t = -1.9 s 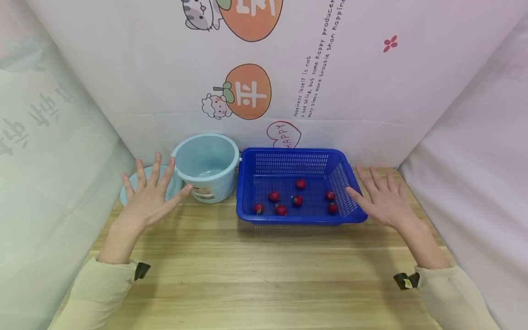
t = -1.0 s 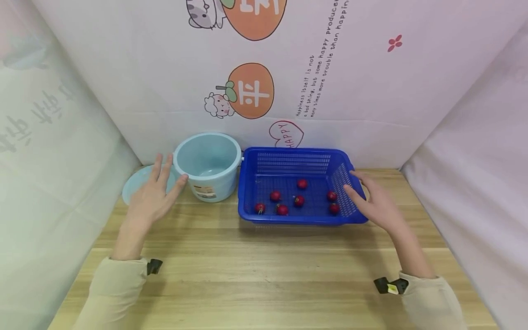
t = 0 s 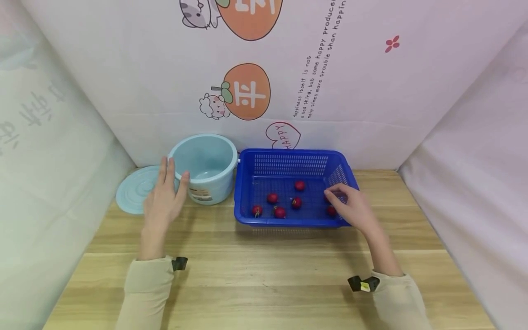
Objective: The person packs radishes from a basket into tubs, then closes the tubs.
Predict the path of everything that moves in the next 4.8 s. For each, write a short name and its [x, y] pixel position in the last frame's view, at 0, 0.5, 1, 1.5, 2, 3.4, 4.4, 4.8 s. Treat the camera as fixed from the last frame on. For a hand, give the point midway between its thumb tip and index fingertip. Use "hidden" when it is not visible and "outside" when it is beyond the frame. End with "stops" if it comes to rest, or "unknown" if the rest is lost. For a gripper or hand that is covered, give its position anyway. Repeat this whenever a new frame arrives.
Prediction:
right hand: [331, 193] [325, 195] [322, 196] [310, 188] [304, 179] [300, 174] [302, 187] [301, 188]

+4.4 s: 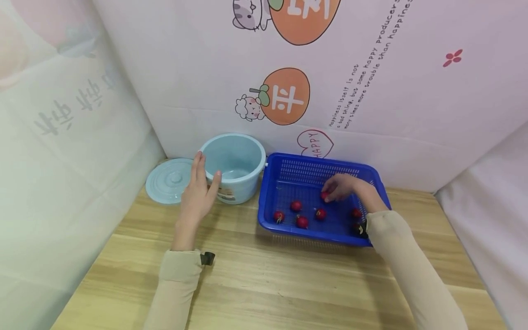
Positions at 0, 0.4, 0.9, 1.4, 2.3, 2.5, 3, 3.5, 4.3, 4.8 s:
small red radish: [326, 196] [323, 194] [323, 192] [312, 175] [298, 152] [292, 151] [268, 152] [252, 150] [242, 151] [240, 156]
right hand: [329, 197] [328, 198] [327, 194] [315, 176] [303, 151] [297, 150] [271, 151] [256, 151] [247, 151] [243, 157]

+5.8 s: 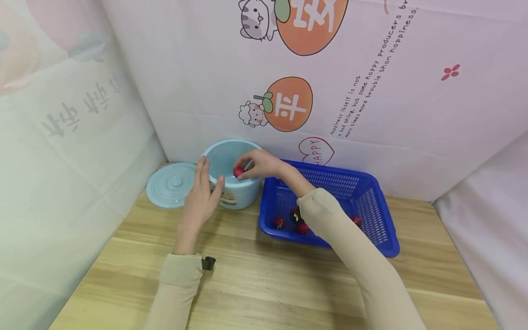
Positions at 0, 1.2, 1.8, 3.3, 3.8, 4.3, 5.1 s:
right hand: [241, 174] [238, 171] [241, 172] [258, 163] [293, 164] [314, 185] [303, 208]

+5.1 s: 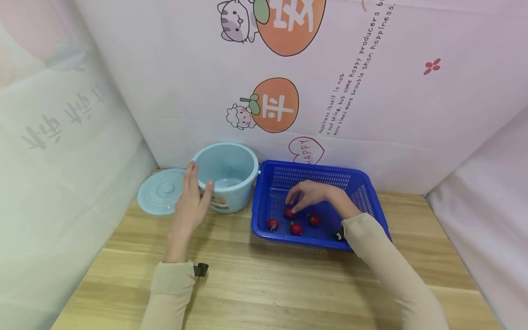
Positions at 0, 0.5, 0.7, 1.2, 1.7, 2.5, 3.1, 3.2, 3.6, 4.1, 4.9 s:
small red radish: [290, 213] [289, 212] [288, 212] [289, 212] [287, 201] [293, 174] [306, 157] [306, 156] [301, 158] [281, 159] [251, 162]
right hand: [295, 209] [293, 214] [292, 214] [293, 214] [291, 203] [298, 173] [312, 155] [312, 154] [307, 156] [287, 158] [257, 162]

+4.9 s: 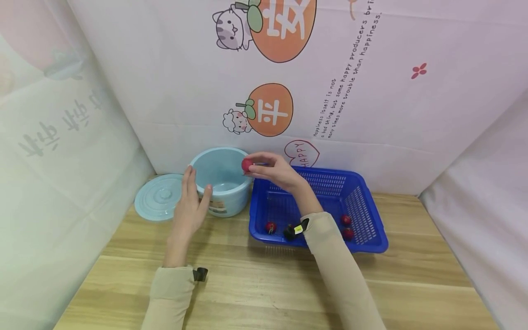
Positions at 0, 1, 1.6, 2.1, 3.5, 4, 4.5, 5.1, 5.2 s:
small red radish: [248, 165] [234, 168] [228, 174] [227, 182] [220, 184] stops
right hand: [253, 165] [240, 168] [232, 175] [230, 183] [230, 179] [235, 175] [247, 171] [267, 170] [276, 170]

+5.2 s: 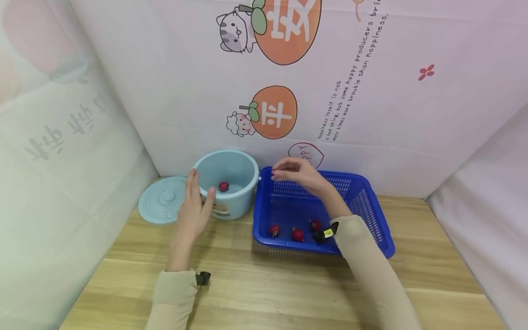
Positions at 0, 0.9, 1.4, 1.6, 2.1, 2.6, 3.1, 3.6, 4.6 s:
right hand: [280, 172] [322, 173] [320, 177] [318, 181] [313, 204] [315, 224] [320, 229] [318, 228] [317, 225]

